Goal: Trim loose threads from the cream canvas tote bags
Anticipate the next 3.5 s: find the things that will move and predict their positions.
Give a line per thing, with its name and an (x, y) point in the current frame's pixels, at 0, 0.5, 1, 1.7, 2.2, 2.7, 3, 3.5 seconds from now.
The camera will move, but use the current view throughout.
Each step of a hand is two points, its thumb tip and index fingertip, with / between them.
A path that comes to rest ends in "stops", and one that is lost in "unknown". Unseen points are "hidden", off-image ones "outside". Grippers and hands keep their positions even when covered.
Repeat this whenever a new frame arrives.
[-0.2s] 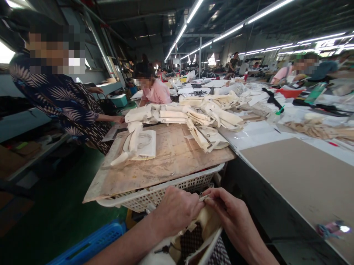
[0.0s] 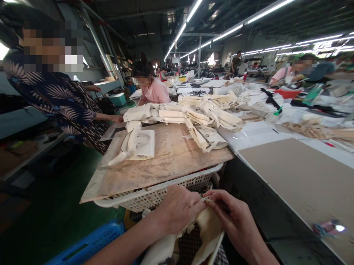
cream canvas tote bag: (194, 236) (201, 238) (197, 242) (190, 247) (183, 250) outside outside (200, 258)
left hand: (204, 203)/(191, 215) (207, 208)/(194, 223) (204, 207)/(200, 209) (199, 205)/(197, 209) (192, 191)/(190, 199) (202, 226)/(206, 229) outside/(190, 231) outside/(194, 254)
right hand: (210, 203)/(208, 208) (215, 207)/(226, 209) (206, 199)/(223, 206) (210, 215)/(207, 212) (230, 250)/(210, 234) outside outside outside

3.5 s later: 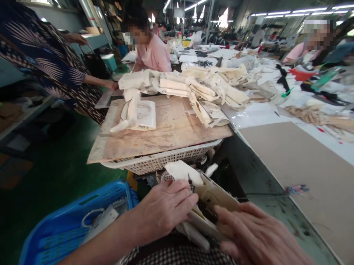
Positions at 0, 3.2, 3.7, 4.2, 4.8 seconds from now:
cream canvas tote bag: (204, 202) (187, 198) (180, 200) (178, 195) (187, 198)
left hand: (194, 216)/(198, 200) (166, 184)/(173, 175) (165, 179)/(170, 174) (169, 174)/(170, 177) (177, 175)/(175, 182)
right hand: (228, 244)/(219, 225) (200, 205)/(186, 172) (196, 192)/(188, 188) (193, 186)/(189, 180) (197, 183)/(191, 178)

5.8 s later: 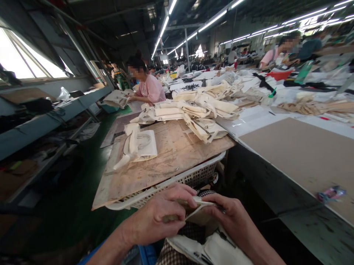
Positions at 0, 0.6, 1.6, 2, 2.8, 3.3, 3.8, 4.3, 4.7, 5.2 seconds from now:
cream canvas tote bag: (204, 234) (199, 232) (192, 230) (190, 234) (188, 226) (189, 230) (192, 231) (188, 231) (184, 226) (188, 236)
left hand: (185, 218)/(184, 231) (182, 213)/(184, 223) (179, 201)/(181, 209) (179, 201)/(180, 209) (186, 204)/(186, 209) (164, 219)/(166, 199) (176, 209)/(179, 214) (177, 202)/(184, 206) (173, 196)/(178, 201) (182, 216)/(175, 195)
right hand: (203, 207)/(198, 204) (213, 208)/(196, 206) (202, 205)/(201, 211) (200, 207)/(202, 213) unknown

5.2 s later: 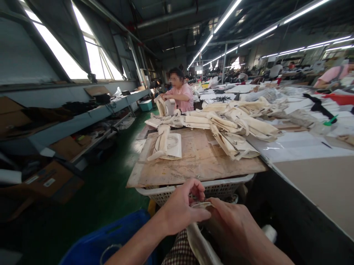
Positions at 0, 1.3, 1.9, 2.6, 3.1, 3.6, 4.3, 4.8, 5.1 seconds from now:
cream canvas tote bag: (210, 237) (205, 227) (210, 235) (216, 231) (214, 233) (214, 232) (213, 235) stops
left hand: (208, 216)/(203, 196) (189, 198)/(189, 195) (191, 202)/(191, 208) (200, 204)/(203, 203) (203, 207)/(205, 208) (203, 206)/(206, 209) (204, 208)/(207, 210) (201, 206)/(203, 202) (200, 207)/(206, 207)
right hand: (214, 215)/(211, 221) (213, 199)/(209, 202) (212, 199)/(211, 209) (222, 201)/(220, 214) (220, 204)/(215, 203) (217, 197)/(212, 202) (219, 201)/(216, 209) (219, 208)/(215, 213) (219, 210)/(215, 216)

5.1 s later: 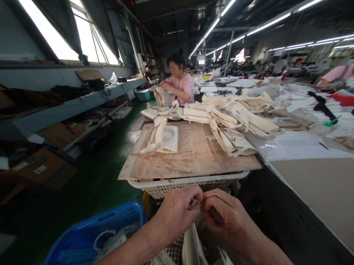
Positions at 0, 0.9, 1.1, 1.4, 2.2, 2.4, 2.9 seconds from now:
cream canvas tote bag: (206, 240) (209, 244) (208, 243) (209, 242) outside outside outside
left hand: (193, 207)/(199, 208) (202, 206)/(204, 209) (201, 206)/(203, 209) (199, 205)/(202, 210) (198, 204)/(193, 210) (199, 203)/(194, 207) outside/(191, 263)
right hand: (213, 211)/(209, 219) (216, 210)/(211, 216) (216, 209)/(211, 216) (216, 209)/(215, 215) (205, 208)/(203, 220) (208, 209)/(205, 219) (220, 203)/(216, 202)

